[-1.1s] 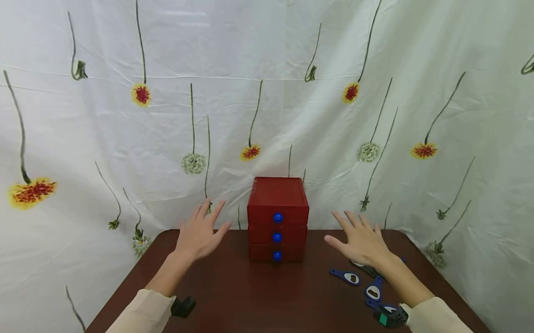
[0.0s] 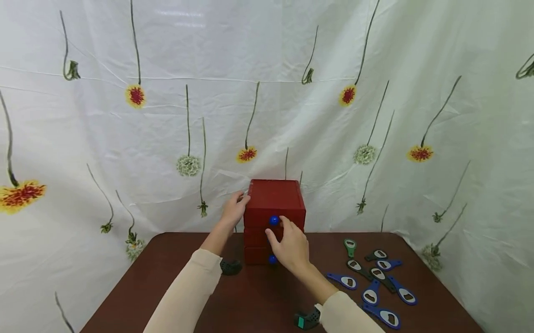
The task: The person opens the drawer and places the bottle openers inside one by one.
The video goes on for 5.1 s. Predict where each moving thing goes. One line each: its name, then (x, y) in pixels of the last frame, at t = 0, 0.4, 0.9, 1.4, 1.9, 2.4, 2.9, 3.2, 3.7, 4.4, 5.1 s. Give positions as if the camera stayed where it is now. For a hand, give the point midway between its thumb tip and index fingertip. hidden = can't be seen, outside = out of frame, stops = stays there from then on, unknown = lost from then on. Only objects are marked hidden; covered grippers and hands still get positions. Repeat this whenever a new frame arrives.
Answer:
red top drawer with blue knob: (275, 218) (274, 217) (275, 218) (275, 220) (275, 224) (276, 228) (275, 230) (276, 232) (275, 237) (274, 242) (274, 242)
right hand: (263, 222) (261, 218) (262, 221) (262, 225) (262, 231) (261, 236) (261, 240) (262, 243) (260, 248) (259, 256) (263, 260)

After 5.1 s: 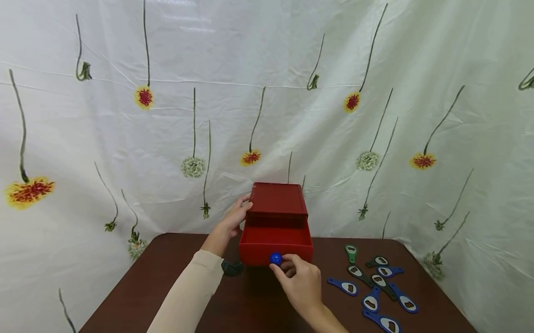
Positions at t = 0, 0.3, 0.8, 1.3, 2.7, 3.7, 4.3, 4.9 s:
blue bottle opener: (343, 286) (343, 286) (343, 286) (343, 286) (344, 282) (346, 271) (347, 256) (343, 233)
right hand: (265, 262) (277, 254) (307, 237) (321, 246) (331, 282) (332, 272) (333, 257) (331, 234)

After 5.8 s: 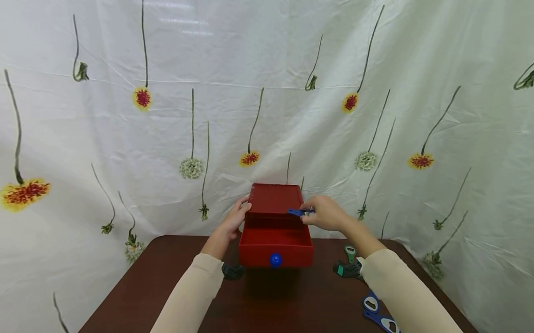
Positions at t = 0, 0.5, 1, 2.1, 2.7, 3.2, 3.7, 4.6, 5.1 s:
blue bottle opener: (301, 213) (269, 218) (261, 223) (269, 232) stops
right hand: (290, 216) (257, 220) (250, 221) (265, 215) (294, 221) (319, 230) (334, 246) (366, 308) unknown

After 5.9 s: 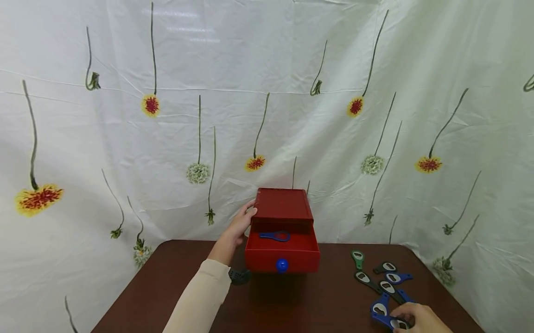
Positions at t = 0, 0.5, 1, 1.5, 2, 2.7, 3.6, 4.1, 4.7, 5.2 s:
blue bottle opener: (391, 322) (383, 294) (370, 267) (348, 242) (304, 227) (269, 234) (265, 248) stops
right hand: (381, 322) (371, 294) (355, 267) (336, 244) (295, 229) (260, 226) (278, 225) (300, 227) (330, 236) (347, 245)

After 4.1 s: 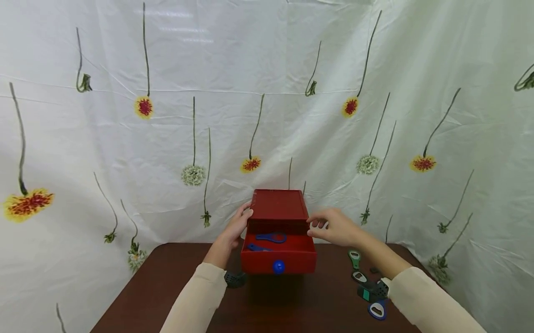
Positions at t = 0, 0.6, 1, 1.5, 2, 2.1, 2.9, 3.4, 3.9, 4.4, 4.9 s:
blue bottle opener: (378, 308) (378, 308) (378, 308) (378, 308) (379, 301) (379, 300) (378, 286) (377, 277) (361, 261) (349, 238) (324, 220)
right hand: (297, 228) (327, 237) (344, 245) (355, 272) (366, 306) (366, 307) unknown

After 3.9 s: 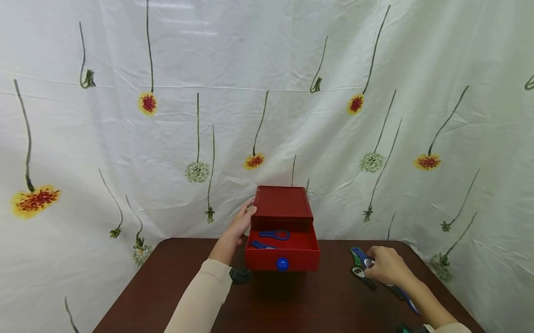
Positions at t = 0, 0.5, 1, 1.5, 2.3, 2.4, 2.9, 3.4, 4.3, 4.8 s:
blue bottle opener: (364, 259) (353, 237) (328, 219) (300, 226) (295, 235) stops
right hand: (355, 264) (344, 244) (320, 225) (293, 230) (286, 224) (287, 225) (291, 232) (289, 242) (267, 271) (271, 264)

